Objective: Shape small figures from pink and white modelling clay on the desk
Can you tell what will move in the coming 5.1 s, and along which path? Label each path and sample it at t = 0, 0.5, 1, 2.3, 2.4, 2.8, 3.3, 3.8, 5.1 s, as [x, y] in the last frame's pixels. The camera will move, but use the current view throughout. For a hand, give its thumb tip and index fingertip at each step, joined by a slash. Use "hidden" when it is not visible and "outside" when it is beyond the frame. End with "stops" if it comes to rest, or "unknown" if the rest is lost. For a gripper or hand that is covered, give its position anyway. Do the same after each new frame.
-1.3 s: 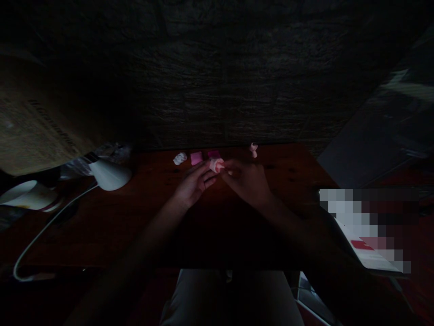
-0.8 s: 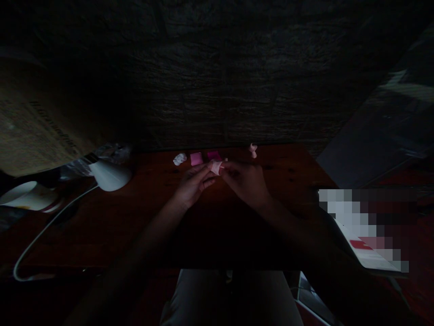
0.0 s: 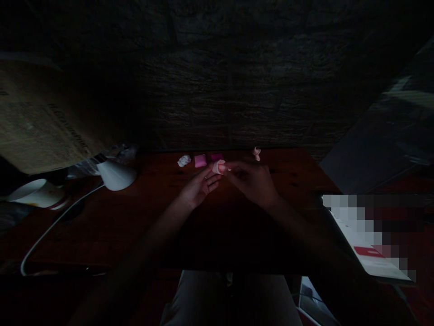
left hand: [215, 165]/[217, 165] [216, 164]/[217, 167] [216, 165]/[216, 164] [215, 163]/[217, 165] [214, 163]/[217, 166] [215, 162]/[218, 164] [225, 182]/[213, 163] [227, 182]/[223, 169] [210, 162]/[211, 161]
right hand: [227, 171]/[222, 168] [226, 171]/[219, 168] [226, 170]/[221, 166] [228, 166]/[224, 164] [229, 165]/[226, 162] [227, 166]/[221, 163] [237, 166]/[231, 161] [234, 166]/[227, 162] [227, 171]/[226, 168]

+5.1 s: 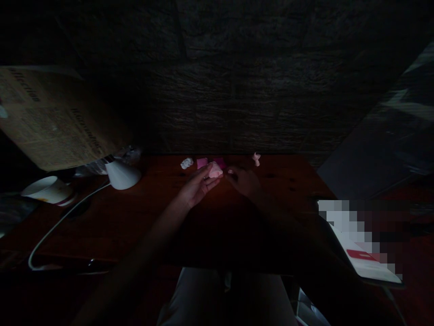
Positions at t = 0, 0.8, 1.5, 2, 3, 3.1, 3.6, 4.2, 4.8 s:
pink clay lampshade: [215, 170] [210, 166] [219, 172] [221, 177] [223, 180] [224, 180] [221, 176] [219, 172] [219, 171]
pink clay lamp stem: [230, 172] [226, 170] [221, 187] [223, 186] [224, 190] [224, 190] [224, 184] [221, 179] [223, 176]
left hand: [212, 165]/[213, 164] [207, 162]/[207, 161] [217, 169]/[217, 168] [223, 177]/[219, 171] [226, 182]/[222, 175] [226, 182]/[223, 175] [223, 175]/[220, 172] [217, 169]/[215, 167] [218, 170]/[216, 168]
right hand: [228, 174]/[226, 172] [228, 174]/[225, 169] [220, 192]/[218, 191] [222, 191]/[221, 189] [222, 191]/[222, 188] [222, 191]/[223, 188] [223, 189]/[223, 187] [222, 184]/[220, 183] [224, 180]/[221, 179]

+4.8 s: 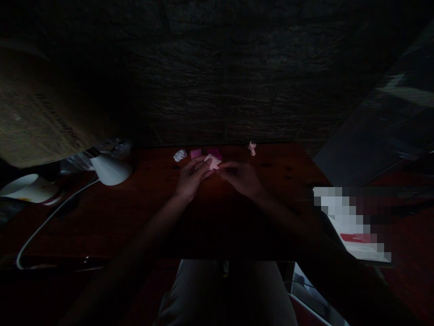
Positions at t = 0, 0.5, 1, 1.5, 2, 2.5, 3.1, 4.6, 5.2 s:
right hand: [218, 172]/[216, 171] [221, 169]/[219, 167] [220, 168]/[218, 166] [219, 168]/[217, 166] [220, 167]/[217, 166] [220, 168]/[217, 167] [220, 163]/[218, 165] [221, 165]/[222, 162] [221, 166]/[221, 160]

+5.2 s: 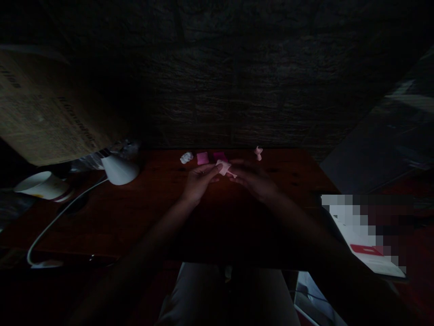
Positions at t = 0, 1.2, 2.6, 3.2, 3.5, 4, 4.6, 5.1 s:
pink clay lampshade: [224, 168] [222, 167] [220, 165] [223, 170] [224, 170] [224, 170] [244, 154] [242, 154]
pink clay lamp stem: [232, 173] [232, 169] [229, 170] [224, 180] [225, 181] [224, 181] [242, 163] [241, 163]
left hand: [224, 167]/[223, 166] [221, 164]/[220, 166] [218, 163]/[212, 162] [225, 175]/[223, 163] [225, 175]/[223, 158] [224, 172]/[221, 159] [223, 171]/[221, 162] [225, 174]/[224, 165]
right hand: [229, 170]/[229, 163] [228, 172]/[225, 158] [238, 163]/[235, 158] [230, 172]/[225, 165] [226, 177]/[220, 166] [226, 177]/[221, 168] [246, 158]/[243, 152] [245, 160]/[243, 151]

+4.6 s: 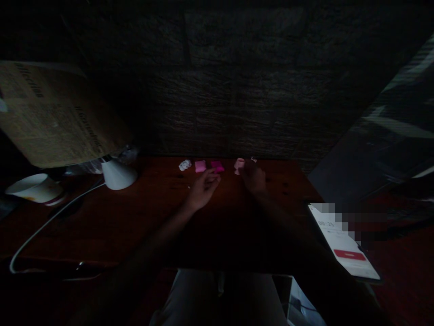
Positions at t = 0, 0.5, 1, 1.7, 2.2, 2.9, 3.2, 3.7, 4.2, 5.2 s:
pink clay lampshade: [239, 164] [237, 164] [238, 164] [238, 164] [238, 164] [244, 167] [225, 177] [225, 180] stops
pink clay lamp stem: [237, 172] [237, 173] [238, 171] [238, 171] [240, 173] [244, 176] hidden hidden hidden [221, 190]
left hand: [221, 180]/[219, 171] [222, 182]/[221, 173] [223, 183]/[223, 185] [229, 189]/[227, 199] [228, 190]/[228, 200] [224, 181]/[225, 176] [218, 178]/[221, 174] [222, 180]/[222, 178] [222, 183]/[221, 182] [219, 177]/[221, 173]
right hand: [241, 168]/[239, 162] [240, 170]/[239, 162] [240, 179]/[239, 174] [237, 173]/[239, 176] [237, 171]/[238, 171] [243, 178]/[243, 180] [229, 187]/[228, 188] [228, 189]/[227, 190] [225, 191]/[224, 191] [224, 192]/[222, 190]

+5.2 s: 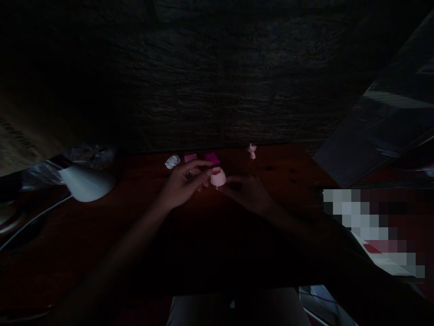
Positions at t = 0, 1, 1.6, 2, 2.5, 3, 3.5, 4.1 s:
pink clay lampshade: [218, 177] [216, 179] [230, 163] [273, 143] [269, 146] stops
pink clay lamp stem: [218, 187] [216, 190] [228, 174] [271, 154] [268, 155] stops
small pink clay scrap: [176, 195] [176, 195] [176, 195] [176, 195] [176, 195] [195, 187] [233, 167] [230, 168]
left hand: [212, 173]/[215, 167] [214, 170]/[214, 165] [218, 177]/[214, 162] [202, 165]/[202, 158] [199, 184]/[197, 174] [201, 189]/[199, 187] [231, 166]/[229, 160] [229, 176]/[230, 166]
right hand: [221, 189]/[218, 186] [218, 191]/[215, 187] [232, 175]/[231, 174] [270, 154]/[270, 155] [269, 158]/[268, 157] [212, 178]/[210, 184] [230, 158]/[222, 165] [229, 166]/[223, 167]

